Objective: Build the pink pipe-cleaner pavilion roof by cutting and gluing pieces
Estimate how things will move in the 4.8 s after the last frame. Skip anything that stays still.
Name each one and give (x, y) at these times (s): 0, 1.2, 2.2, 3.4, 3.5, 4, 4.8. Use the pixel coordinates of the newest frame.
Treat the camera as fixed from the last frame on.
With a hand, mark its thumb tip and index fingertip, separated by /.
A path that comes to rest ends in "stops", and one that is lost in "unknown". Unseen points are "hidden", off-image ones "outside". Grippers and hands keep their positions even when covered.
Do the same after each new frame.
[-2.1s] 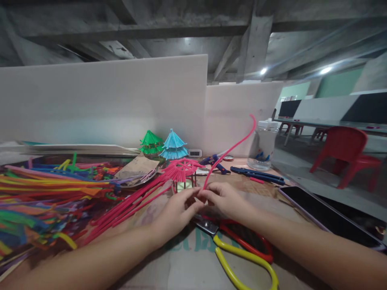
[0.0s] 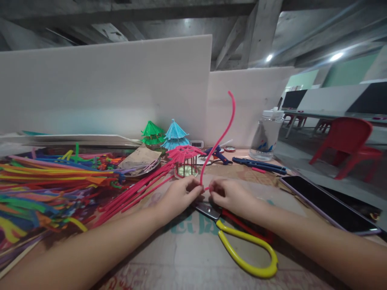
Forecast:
long pink pipe cleaner: (223, 135) (219, 151) (223, 145) (213, 147) (212, 153) (210, 156) (219, 147)
left hand: (204, 188)/(202, 190) (209, 194)/(211, 183) (209, 196)/(207, 201) (207, 194)/(209, 202) (207, 194)/(208, 203) (207, 196)/(209, 202) (208, 197)/(207, 205)
right hand: (211, 195)/(210, 195) (203, 187)/(207, 192) (205, 188)/(208, 195) (205, 188)/(206, 193) (204, 189)/(206, 193) stops

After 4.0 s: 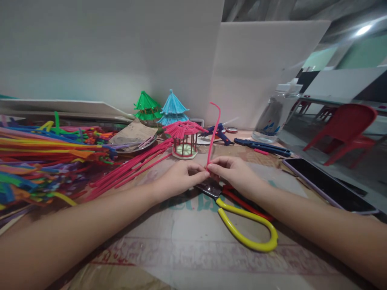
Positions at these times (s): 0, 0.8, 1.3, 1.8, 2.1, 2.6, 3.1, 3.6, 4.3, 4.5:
long pink pipe cleaner: (215, 131) (226, 121) (213, 127) (217, 122) (215, 111) (219, 117) (230, 114) (219, 130) (224, 120) (215, 130)

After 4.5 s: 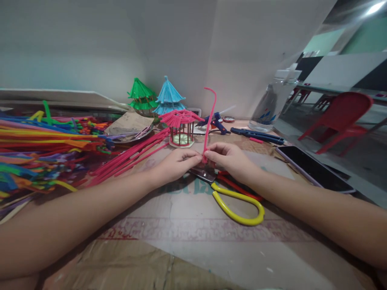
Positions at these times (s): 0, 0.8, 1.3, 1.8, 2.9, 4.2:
long pink pipe cleaner: (210, 118) (205, 105) (229, 73) (199, 83) (208, 84) (231, 87)
short pink pipe-cleaner piece: (204, 160) hidden hidden hidden (200, 154) (206, 148)
left hand: (204, 159)/(203, 167) (210, 162)/(205, 168) (205, 158)/(204, 164) (206, 159)/(205, 166) (200, 158)/(196, 167) (209, 150)/(206, 155)
right hand: (202, 154)/(204, 156) (204, 156)/(204, 156) (203, 155)/(206, 158) (202, 155)/(207, 157) (214, 140)/(218, 144) (205, 149)/(211, 151)

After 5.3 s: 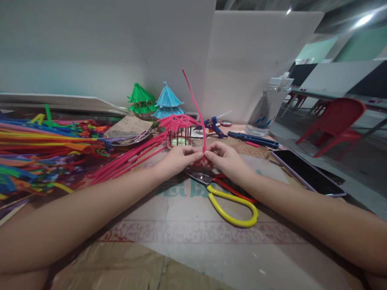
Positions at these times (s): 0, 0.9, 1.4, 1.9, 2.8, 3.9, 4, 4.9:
long pink pipe cleaner: (198, 110) (216, 96) (217, 85) (209, 92) (205, 96) (224, 88) (226, 94) (215, 29)
scissors with yellow and red handles: (218, 192) (218, 192) (218, 192) (218, 192) (218, 192) (218, 192) (218, 192) (227, 174)
left hand: (206, 155)/(203, 160) (207, 164)/(205, 168) (208, 163)/(206, 168) (208, 163)/(206, 169) (208, 163)/(205, 169) (208, 158)/(207, 166) (208, 158)/(207, 166) (192, 129)/(192, 142)
right hand: (201, 153)/(206, 153) (202, 151)/(206, 155) (202, 150)/(206, 154) (203, 151)/(206, 155) (202, 151)/(205, 154) (214, 159)/(211, 156) (220, 173)/(215, 164) (228, 183)/(219, 170)

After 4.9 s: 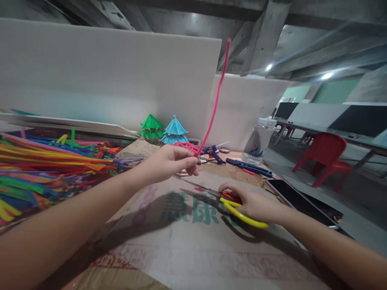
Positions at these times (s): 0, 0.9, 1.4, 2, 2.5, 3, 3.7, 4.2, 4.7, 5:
long pink pipe cleaner: (218, 97) (235, 125) (254, 117) (260, 123) (228, 146) (211, 171) (211, 171) (218, 147) (221, 142) (218, 136)
scissors with yellow and red handles: (227, 201) (236, 194) (235, 203) (235, 203) (235, 204) (230, 195) (216, 209) stops
short pink pipe-cleaner piece: hidden (201, 168) (203, 175) (204, 176) (204, 176) hidden hidden hidden (199, 180) (199, 178)
left hand: (200, 161)/(199, 171) (202, 175)/(198, 187) (198, 183)/(204, 191) (199, 184)/(202, 193) (200, 183)/(204, 191) (183, 167)/(180, 173) (188, 177)/(188, 173) (197, 174)/(197, 175) (202, 180)/(201, 186) (201, 178)/(199, 183)
right hand: (228, 209)/(220, 196) (231, 208)/(219, 188) (229, 216)/(221, 207) (226, 214)/(218, 206) (222, 210)/(220, 207) (221, 202)/(217, 190) (207, 180)/(201, 174) (207, 177)/(205, 176) (217, 182)/(211, 179) (224, 194)/(225, 198)

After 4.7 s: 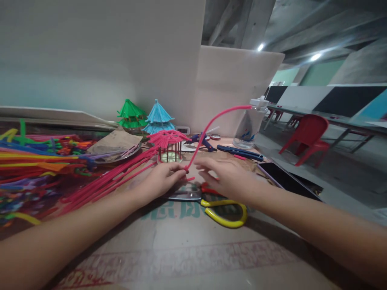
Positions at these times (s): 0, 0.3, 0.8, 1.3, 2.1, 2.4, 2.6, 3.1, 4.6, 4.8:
long pink pipe cleaner: (209, 125) (204, 118) (213, 123) (208, 124) (213, 117) (209, 118) (206, 120) (174, 119) (200, 120) (194, 117)
right hand: (205, 172)/(200, 169) (213, 186)/(215, 190) (186, 165)/(185, 169) (188, 167)/(185, 171) (189, 162)/(191, 167) (187, 166)/(189, 170) (188, 167)/(187, 169) (184, 164)/(184, 166) stops

